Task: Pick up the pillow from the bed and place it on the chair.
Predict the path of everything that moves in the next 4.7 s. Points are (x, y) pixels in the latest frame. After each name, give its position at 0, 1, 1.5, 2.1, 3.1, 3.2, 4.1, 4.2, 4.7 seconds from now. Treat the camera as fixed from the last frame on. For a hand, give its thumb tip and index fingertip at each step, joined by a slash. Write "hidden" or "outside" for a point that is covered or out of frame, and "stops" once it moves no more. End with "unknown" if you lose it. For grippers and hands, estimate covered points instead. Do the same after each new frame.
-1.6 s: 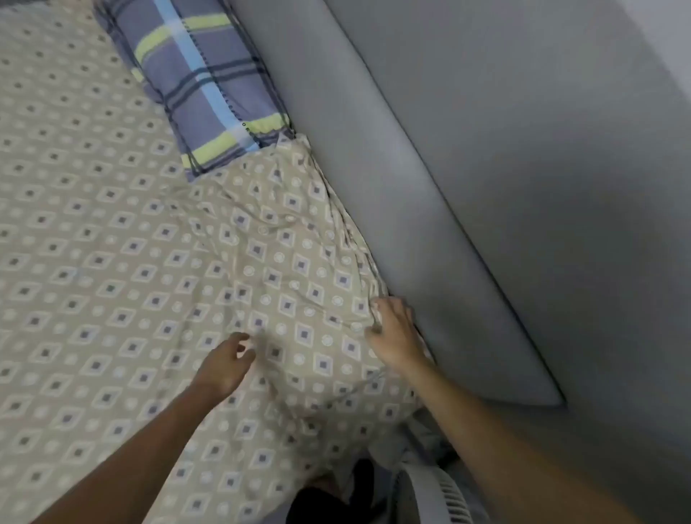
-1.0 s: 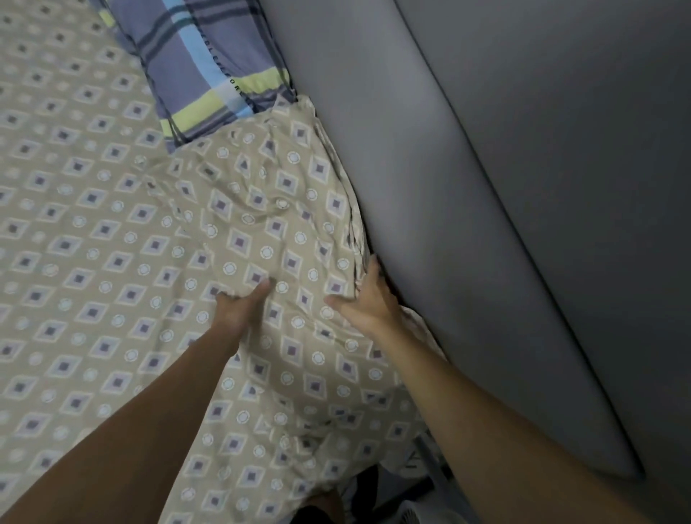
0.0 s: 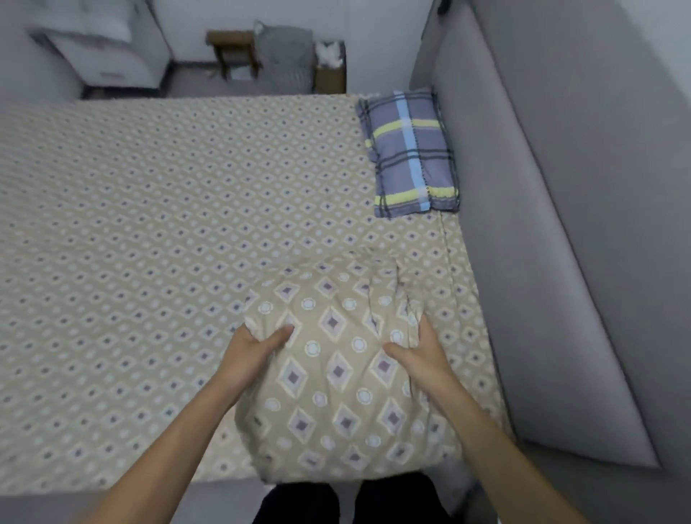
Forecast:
beige diamond-patterned pillow: (340, 362) outside outside hidden hidden hidden hidden outside outside
left hand: (295, 328)/(288, 319) outside outside unknown
right hand: (382, 343)/(398, 306) outside outside outside unknown

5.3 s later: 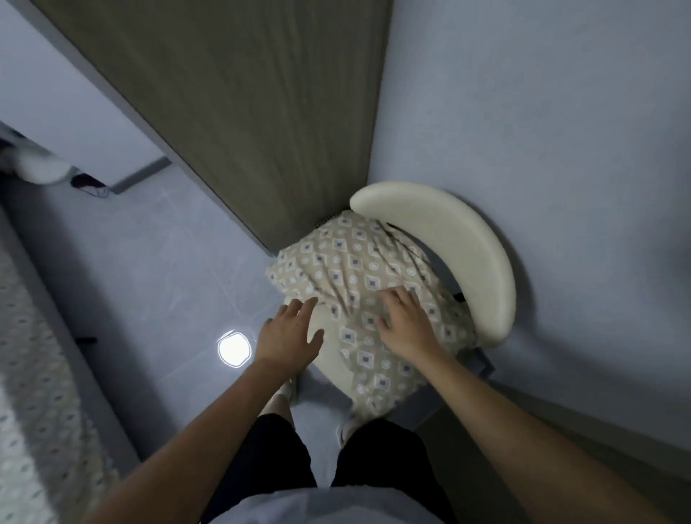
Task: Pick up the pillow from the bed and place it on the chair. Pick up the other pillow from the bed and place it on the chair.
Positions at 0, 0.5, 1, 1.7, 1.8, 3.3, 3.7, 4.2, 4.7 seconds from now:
beige diamond-patterned pillow: (367, 297) (280, 278) stops
left hand: (321, 330)/(314, 299) (105, 375)/(99, 339) outside outside outside outside outside outside outside
right hand: (378, 319)/(377, 296) (173, 362)/(178, 331) outside outside outside outside outside outside outside

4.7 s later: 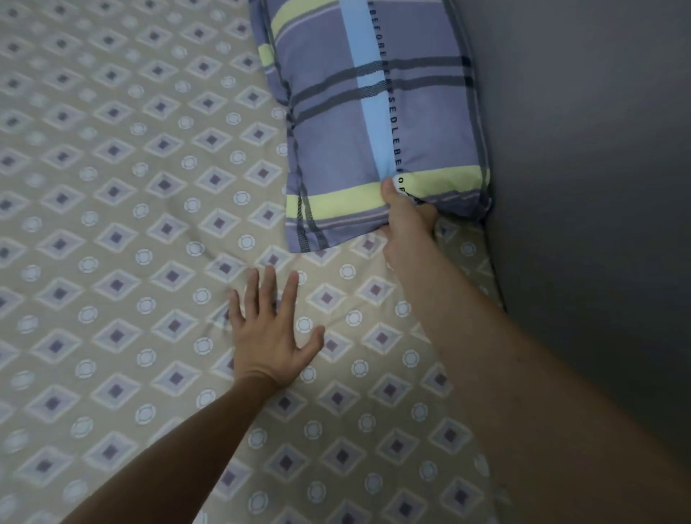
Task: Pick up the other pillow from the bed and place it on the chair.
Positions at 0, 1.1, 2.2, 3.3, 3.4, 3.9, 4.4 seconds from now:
purple plaid pillow: (373, 86) (378, 334) outside hidden hidden hidden hidden
left hand: (316, 325)/(288, 273) (331, 476)/(313, 429) outside unknown
right hand: (380, 180)/(406, 195) outside/(405, 517) outside unknown

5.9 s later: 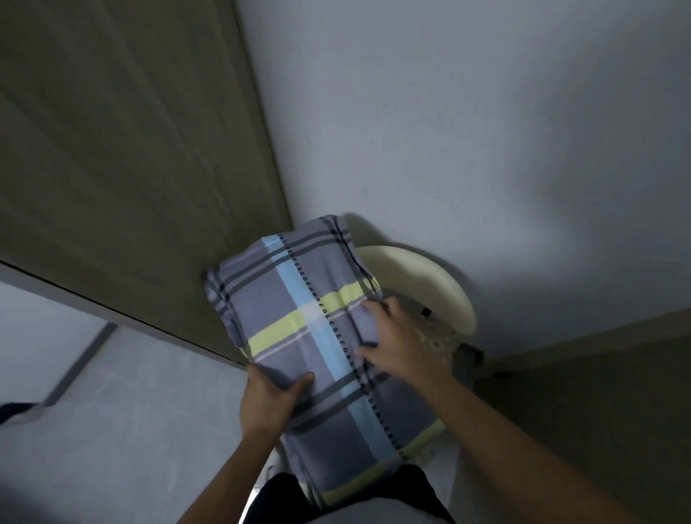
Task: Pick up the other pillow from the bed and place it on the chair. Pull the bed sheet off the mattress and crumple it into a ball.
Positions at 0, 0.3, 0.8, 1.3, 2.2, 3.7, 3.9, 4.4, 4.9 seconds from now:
purple plaid pillow: (329, 351) (363, 337) (365, 347) (356, 338) (363, 330) outside hidden hidden hidden
left hand: (312, 376)/(269, 371) (357, 366)/(317, 373) (383, 385)/(355, 409) (354, 356)/(324, 372) (362, 364)/(344, 364) outside outside outside outside
right hand: (355, 352)/(362, 306) (388, 331)/(378, 297) (390, 330)/(374, 311) (381, 351)/(379, 316) (404, 321)/(406, 322) outside outside outside outside

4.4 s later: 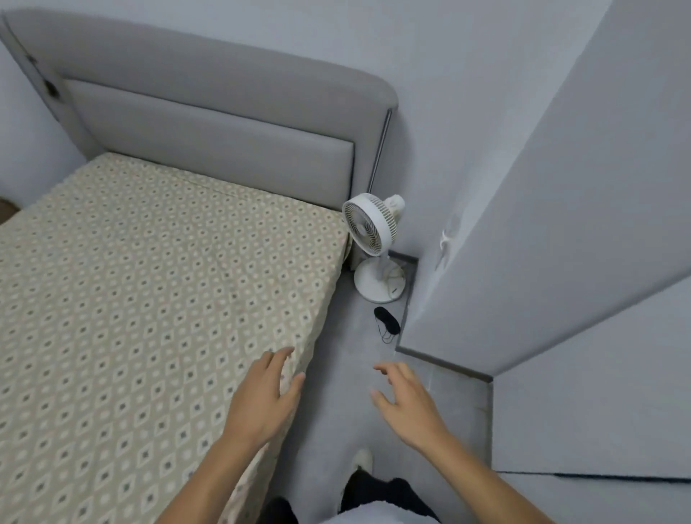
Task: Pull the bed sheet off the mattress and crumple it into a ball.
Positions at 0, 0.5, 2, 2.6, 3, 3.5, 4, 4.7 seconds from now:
beige diamond-patterned bed sheet: (146, 324) (146, 324) (255, 215) (241, 239) (230, 255) (241, 266) (232, 273) (210, 300)
left hand: (299, 371)/(291, 347) (284, 236)/(277, 227) (321, 214)/(322, 203) (313, 232)/(314, 231) (308, 250)/(303, 246) (320, 271)/(313, 262) (311, 294)/(305, 291) (292, 332)/(291, 321)
right hand: (372, 387)/(373, 367) (330, 223)/(334, 216) (333, 215)/(334, 219) (333, 233)/(335, 229) (326, 247)/(328, 247) (332, 268)/(334, 265) (313, 292)/(317, 288) (302, 323)/(309, 321)

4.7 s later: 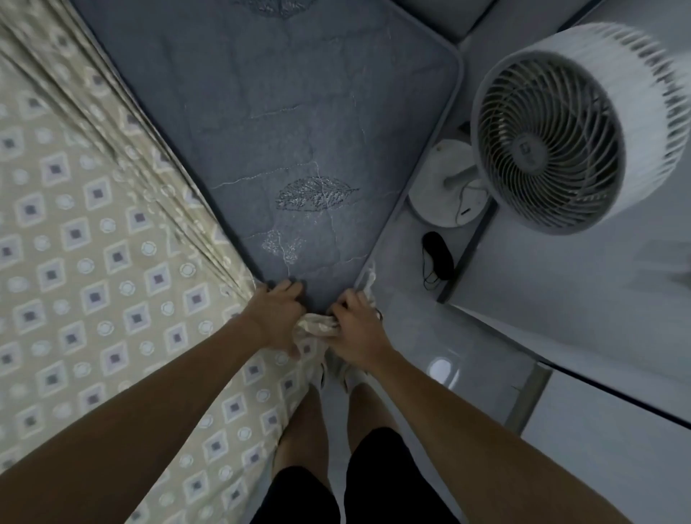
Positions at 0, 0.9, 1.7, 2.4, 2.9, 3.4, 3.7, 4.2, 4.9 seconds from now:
beige diamond-patterned bed sheet: (108, 270) (38, 386) outside outside outside outside outside outside outside
left hand: (300, 357)/(298, 314) (272, 452)/(271, 381) (233, 497)/(237, 438) outside/(198, 505) outside outside outside outside outside
right hand: (321, 335)/(335, 323) (286, 427)/(299, 393) (264, 464)/(273, 427) outside/(230, 500) outside outside outside outside outside

